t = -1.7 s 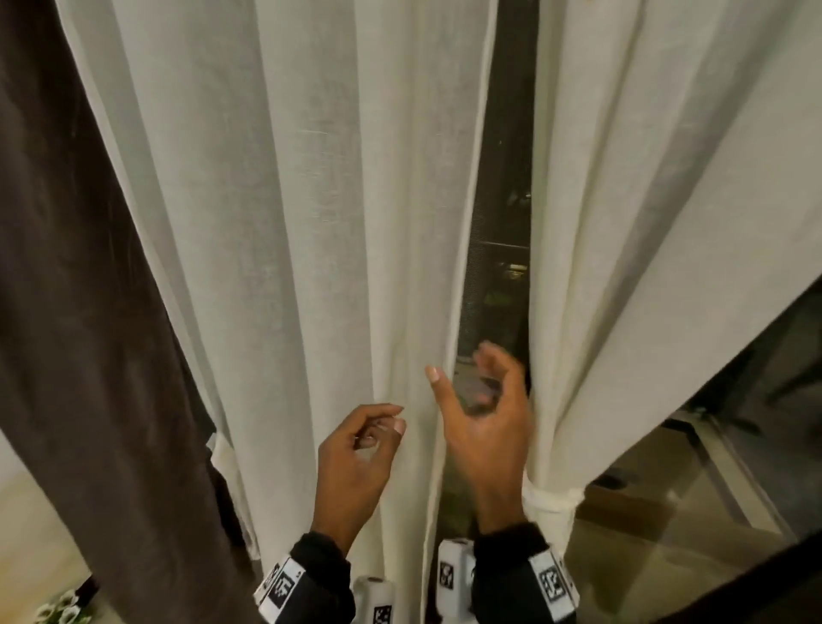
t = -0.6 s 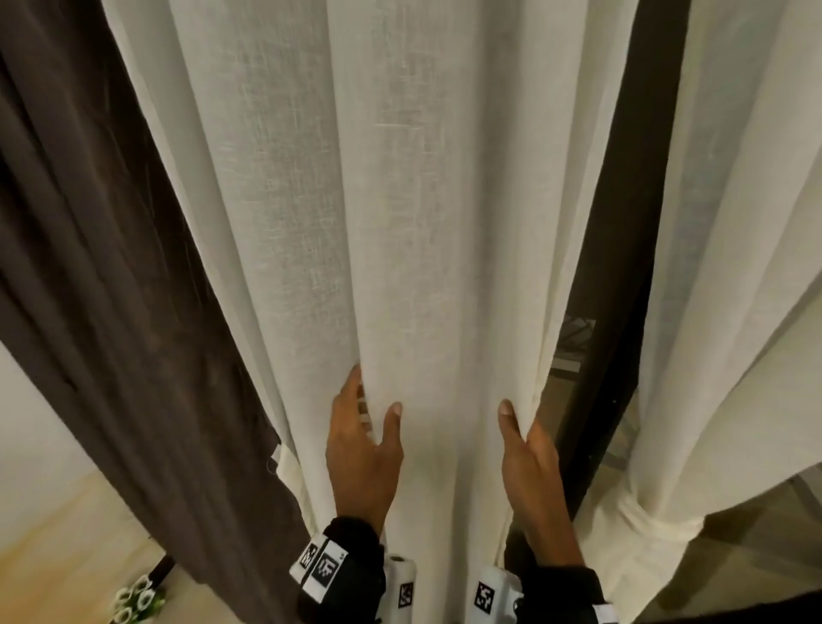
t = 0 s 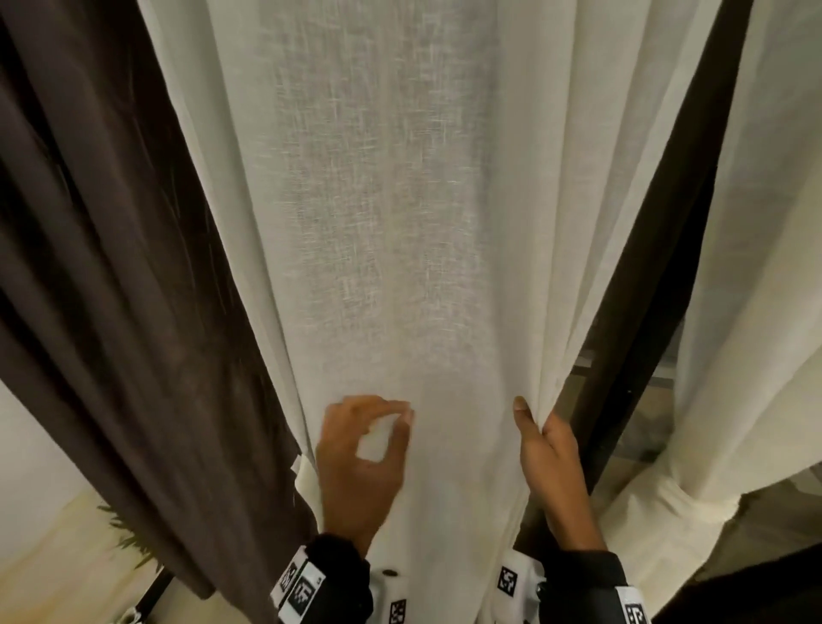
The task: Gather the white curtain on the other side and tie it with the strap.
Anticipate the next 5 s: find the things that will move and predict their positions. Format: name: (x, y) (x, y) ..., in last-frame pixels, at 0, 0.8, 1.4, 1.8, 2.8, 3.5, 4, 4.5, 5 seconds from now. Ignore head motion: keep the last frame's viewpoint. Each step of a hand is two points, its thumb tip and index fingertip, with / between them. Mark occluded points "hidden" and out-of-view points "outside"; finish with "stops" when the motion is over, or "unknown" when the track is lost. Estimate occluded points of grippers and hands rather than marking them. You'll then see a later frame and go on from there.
white sheer curtain: (417, 257) (384, 255) (418, 297) (415, 315) (422, 319) (419, 351) (399, 350) (421, 353) (472, 338)
white fabric strap: (306, 482) (306, 482) (306, 482) (334, 487) (400, 497) (467, 472) (341, 554) (365, 562) (401, 492)
left hand: (404, 417)/(402, 409) (403, 425)/(413, 408) (396, 381)/(411, 389) (457, 411)/(453, 391) (424, 401)/(424, 398) (437, 519)/(428, 469) (427, 487)/(415, 453) (426, 515)/(437, 482) (381, 533)/(402, 523)
right hand: (519, 399)/(510, 389) (461, 379)/(446, 385) (452, 387)/(446, 370) (417, 435)/(408, 405) (412, 531)/(421, 533) (468, 472)/(464, 469) (400, 505)/(395, 464) (411, 497)/(409, 455) (449, 444)/(463, 435)

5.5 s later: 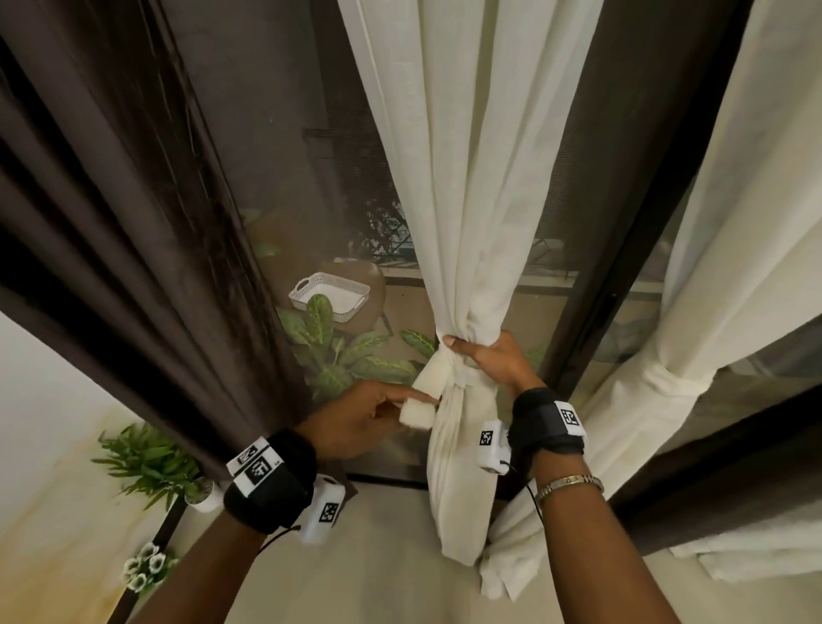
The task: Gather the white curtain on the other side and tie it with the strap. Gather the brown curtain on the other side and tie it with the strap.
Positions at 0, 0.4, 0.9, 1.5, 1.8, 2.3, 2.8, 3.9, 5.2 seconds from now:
white sheer curtain: (469, 238) (463, 242) (453, 246) (429, 245) (425, 226) (465, 120) (408, 133) outside outside
white fabric strap: (430, 383) (439, 379) (446, 396) (428, 418) (444, 383) (444, 383) (444, 383) (444, 383) hidden
brown curtain: (141, 244) (141, 244) (141, 244) (141, 244) (141, 244) (141, 244) (141, 244) outside outside
left hand: (405, 416)/(435, 398) (438, 384)/(439, 375) (454, 406)/(442, 402) (446, 403)/(432, 354) (350, 244)/(358, 237) (297, 208)/(306, 212) (334, 286)/(328, 279) (180, 259)/(168, 245) (124, 265)/(127, 239)
right hand: (446, 338)/(457, 330) (439, 348)/(448, 338) (429, 363)/(435, 344) (436, 388)/(435, 368) (498, 213)/(493, 196) (622, 169)/(610, 184) (494, 236)/(482, 265) (242, 245)/(270, 237) (72, 217)/(102, 228)

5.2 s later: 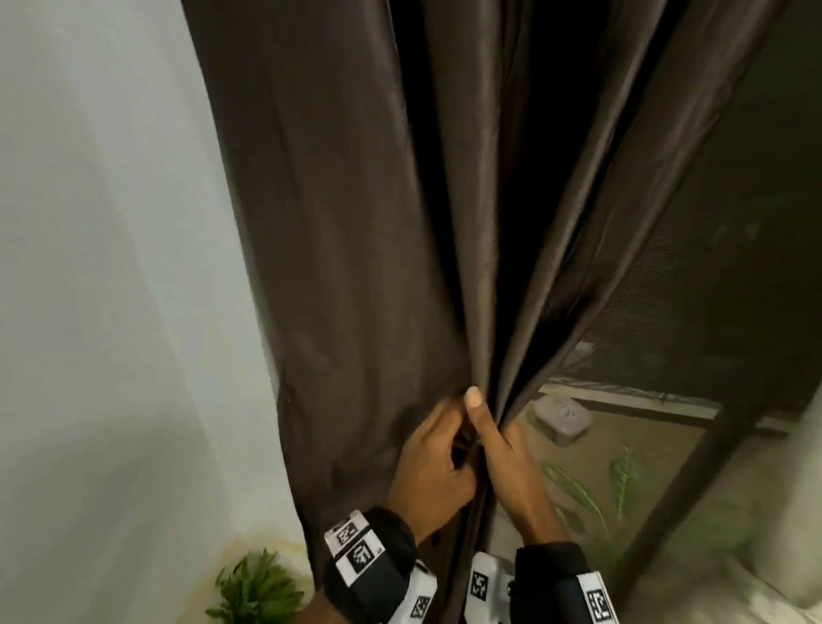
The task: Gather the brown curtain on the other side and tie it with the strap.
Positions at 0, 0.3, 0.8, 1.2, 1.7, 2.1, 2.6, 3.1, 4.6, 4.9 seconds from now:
brown curtain: (456, 264) (438, 256) (455, 250) (447, 275) (444, 306) (462, 319) (458, 316) (453, 320) (435, 340) (453, 333)
brown strap with white tab: hidden hidden hidden hidden hidden (348, 475) (350, 479) hidden (484, 502) (448, 496)
left hand: (478, 441)/(485, 409) (389, 397)/(385, 369) (402, 408)/(398, 386) (370, 411)/(340, 383) (400, 453)/(402, 437) (374, 478)/(351, 454) (366, 495)/(346, 477) (417, 487)/(419, 457) (436, 508)/(437, 477) (446, 486)/(436, 462)
right hand: (469, 391)/(455, 392) (481, 372)/(476, 373) (444, 366)/(445, 353) (445, 366)/(442, 364) (400, 452)/(417, 406) (440, 413)/(456, 391) (441, 416)/(448, 395) (430, 436)/(432, 403) (479, 512)/(483, 504) (433, 481)/(468, 508)

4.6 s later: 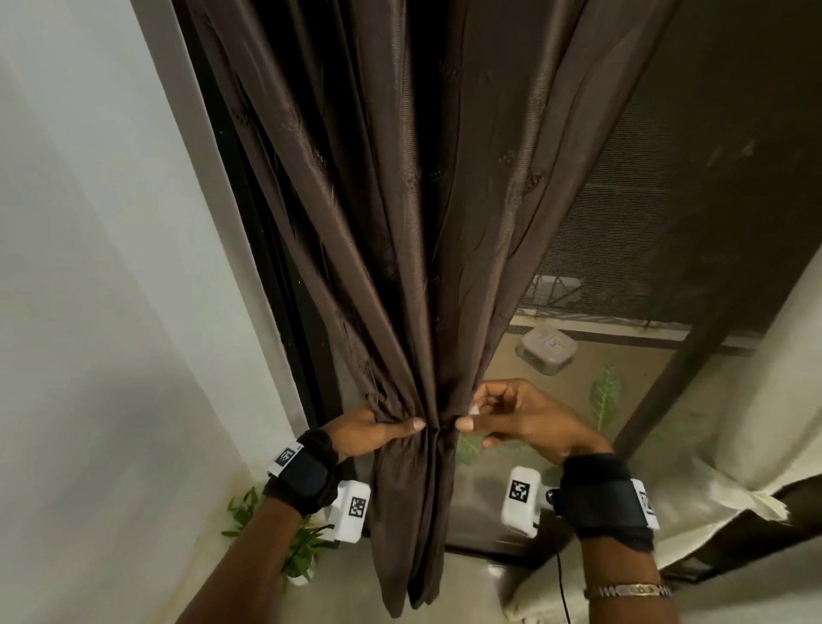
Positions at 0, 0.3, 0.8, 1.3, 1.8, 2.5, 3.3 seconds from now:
brown curtain: (414, 264) (430, 255) (438, 244) (431, 254) (425, 245) (420, 244) (417, 243)
brown strap with white tab: (465, 414) (431, 411) (379, 407) (439, 418) (439, 399) (443, 387) (425, 412)
left hand: (422, 425)/(422, 398) (430, 405)/(421, 386) (394, 410)/(392, 395) (438, 419)/(444, 413) (441, 395)/(452, 380) (449, 394)/(450, 366) (399, 371)/(391, 394)
right hand: (460, 424)/(464, 417) (417, 400)/(451, 422) (429, 364)/(476, 401) (431, 389)/(458, 408) (430, 419)/(430, 415) (450, 394)/(447, 376) (465, 358)/(461, 351)

